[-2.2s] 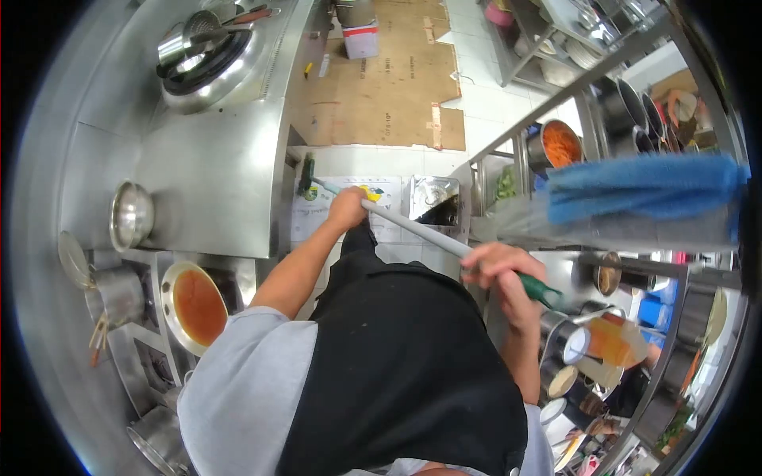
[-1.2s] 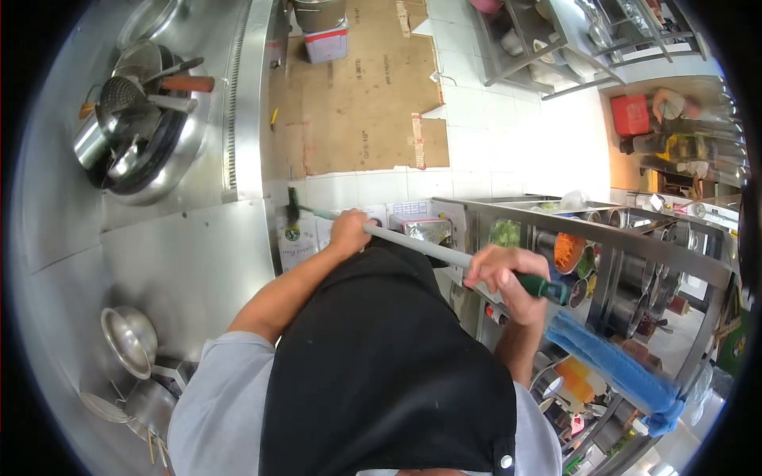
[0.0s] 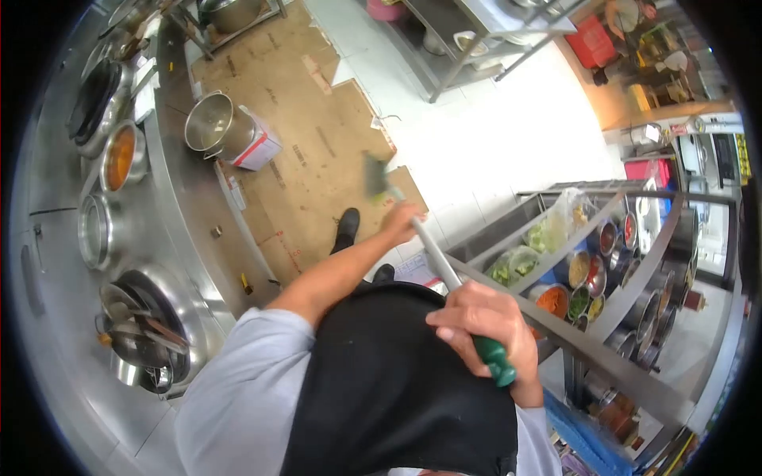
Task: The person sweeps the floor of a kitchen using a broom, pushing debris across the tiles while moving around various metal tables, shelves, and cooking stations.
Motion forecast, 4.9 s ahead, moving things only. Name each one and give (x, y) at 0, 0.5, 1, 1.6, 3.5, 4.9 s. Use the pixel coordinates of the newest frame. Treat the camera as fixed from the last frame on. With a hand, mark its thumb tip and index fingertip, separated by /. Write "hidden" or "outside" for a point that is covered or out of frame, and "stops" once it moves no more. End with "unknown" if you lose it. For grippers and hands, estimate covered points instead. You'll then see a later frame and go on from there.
green broom with gray handle: (425, 239) (352, 146) (453, 52) (286, 36) outside outside
left hand: (421, 222)/(416, 220) (348, 162)/(340, 167) (451, 94)/(439, 94) (286, 73)/(284, 70) outside outside
right hand: (438, 329)/(437, 318) (409, 143)/(415, 148) outside/(531, 14) outside outside outside

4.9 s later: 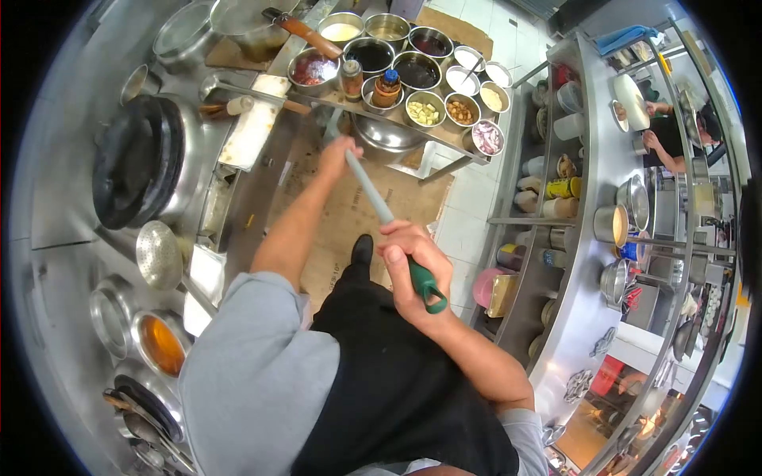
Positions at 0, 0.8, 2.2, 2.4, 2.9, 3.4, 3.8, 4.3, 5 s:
green broom with gray handle: (368, 187) (403, 341) (495, 237) (498, 251) (484, 267) (479, 352) (493, 418) (555, 305) (606, 198)
left hand: (362, 153)/(355, 155) (388, 271)/(386, 271) (481, 211)/(472, 213) (479, 216)/(469, 220) (469, 233)/(464, 237) (455, 318)/(451, 315) (468, 393)/(464, 386) (521, 281)/(518, 275) (568, 212)/(565, 205)
right hand: (392, 253)/(393, 258) (423, 473)/(426, 460) (511, 371)/(520, 357) (520, 406)/(533, 392) (494, 397)/(506, 390) (518, 438)/(510, 434) outside (598, 419)/(584, 405) (685, 224)/(666, 226)

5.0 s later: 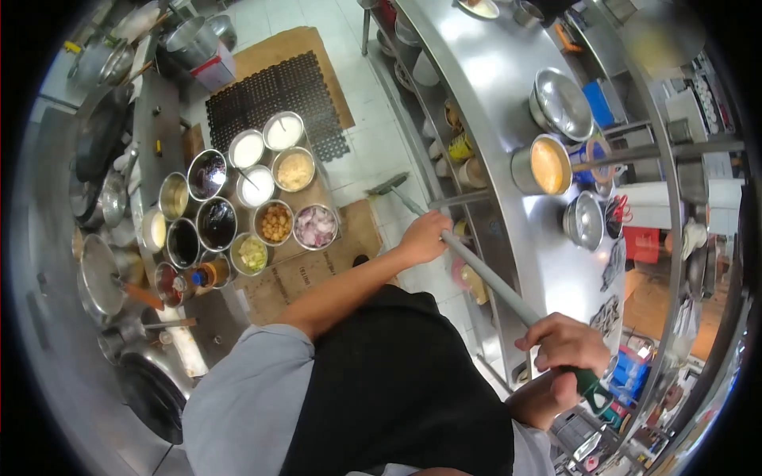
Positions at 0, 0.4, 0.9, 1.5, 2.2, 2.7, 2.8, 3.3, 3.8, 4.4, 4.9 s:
green broom with gray handle: (462, 251) (434, 109) (472, 84) (380, 32) (407, 63) (488, 234) (505, 255) (453, 267) (480, 290) (466, 341) (455, 361)
left hand: (453, 237)/(444, 231) (426, 108)/(416, 103) (457, 112)/(449, 113) (389, 46)/(381, 42) (406, 83)/(400, 78) (466, 230)/(461, 223) (476, 247)/(472, 239) (426, 241)/(425, 237) (454, 262)/(448, 256) (438, 326)/(437, 317) (428, 329)/(428, 323)
right hand: (562, 396)/(540, 360) (474, 130)/(474, 134) (545, 51)/(530, 51) (389, 29)/(390, 32) (443, 58)/(450, 63) (549, 294)/(554, 300) (576, 337)/(575, 338) (507, 343)/(518, 346) (529, 414)/(530, 411) (495, 452)/(490, 454) (482, 449)/(473, 452)

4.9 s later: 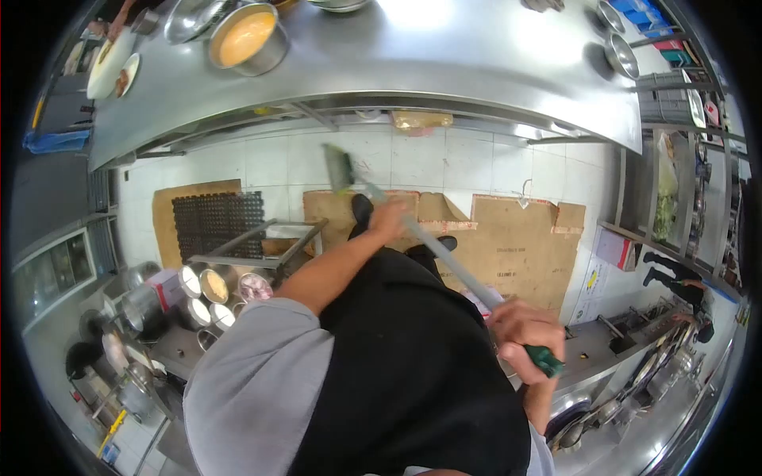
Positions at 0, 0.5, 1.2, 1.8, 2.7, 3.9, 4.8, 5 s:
green broom with gray handle: (424, 237) (534, 288) (567, 303) (522, 240) (505, 225) (559, 225) (486, 237) (558, 247)
left hand: (411, 218)/(404, 215) (497, 257)/(495, 253) (525, 272)/(523, 267) (483, 216)/(484, 212) (470, 207)/(468, 202) (503, 200)/(498, 190) (435, 221)/(429, 216) (509, 227)/(508, 222)
right hand: (498, 352)/(511, 350) (625, 401)/(615, 393) (638, 427)/(632, 408) (599, 336)/(591, 343) (594, 319)/(581, 328) (671, 324)/(649, 328) (605, 285)/(594, 294) (650, 314)/(639, 320)

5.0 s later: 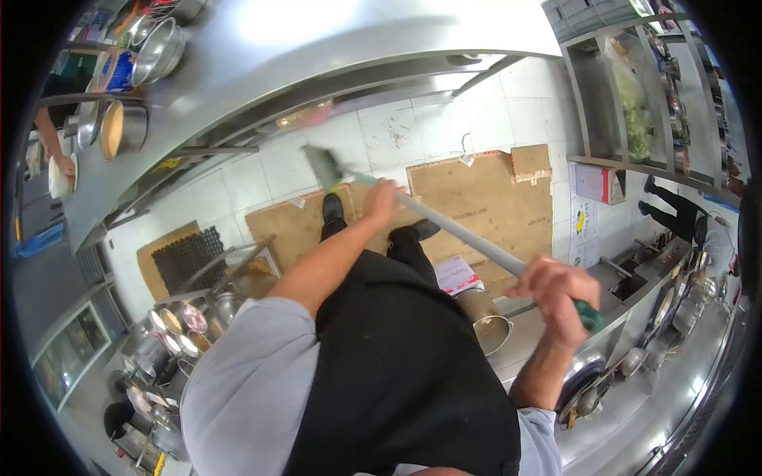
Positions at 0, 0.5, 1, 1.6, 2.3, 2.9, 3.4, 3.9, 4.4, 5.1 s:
green broom with gray handle: (421, 211) (568, 237) (590, 216) (540, 174) (563, 163) (622, 203) (645, 193) (639, 153) (635, 103) (633, 147)
left hand: (399, 198)/(398, 193) (519, 215)/(513, 212) (549, 203)/(544, 202) (482, 172)/(476, 171) (504, 156)/(501, 151) (570, 194)/(566, 191) (598, 181)/(597, 179) (599, 144)/(592, 143) (593, 103)/(586, 102) (588, 158)/(587, 157)
right hand: (554, 299)/(547, 305) (677, 371)/(663, 349) (682, 340)/(670, 323) (675, 229)/(657, 244) (660, 213)/(651, 222) (700, 228)/(688, 237) (718, 240)/(706, 246) (711, 206)/(702, 211) (708, 128)/(701, 140) (710, 178)/(698, 191)

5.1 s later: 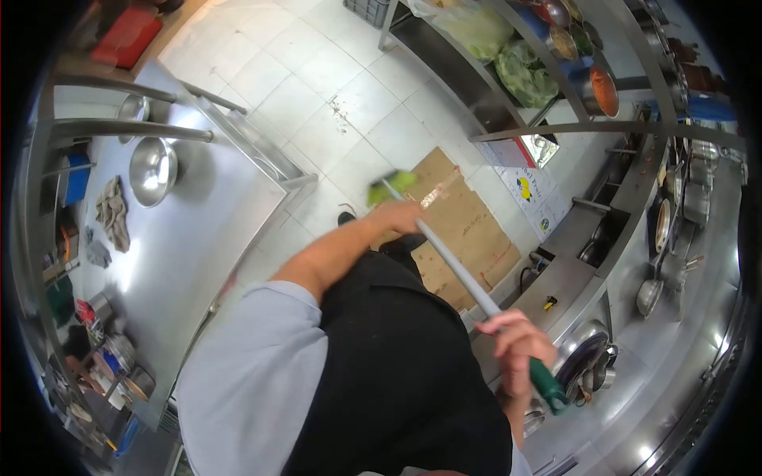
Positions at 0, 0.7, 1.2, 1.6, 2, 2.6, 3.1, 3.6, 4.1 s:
green broom with gray handle: (435, 240) (450, 219) (542, 237) (594, 269) (566, 216) (540, 173) (496, 95) (496, 73) (540, 76)
left hand: (421, 232)/(424, 225) (422, 199)/(418, 193) (495, 222)/(488, 215) (559, 261)/(559, 256) (523, 200)/(524, 190) (498, 180)/(496, 171) (461, 114)/(459, 111) (455, 85)/(451, 83) (495, 96)/(491, 93)
right hand: (522, 367)/(510, 360) (555, 342)/(537, 333) (643, 343)/(624, 342) (649, 316)/(634, 319) (642, 280)/(624, 281) (666, 246)/(644, 253) (672, 164)/(647, 186) (611, 86)/(600, 106) (683, 98)/(663, 117)

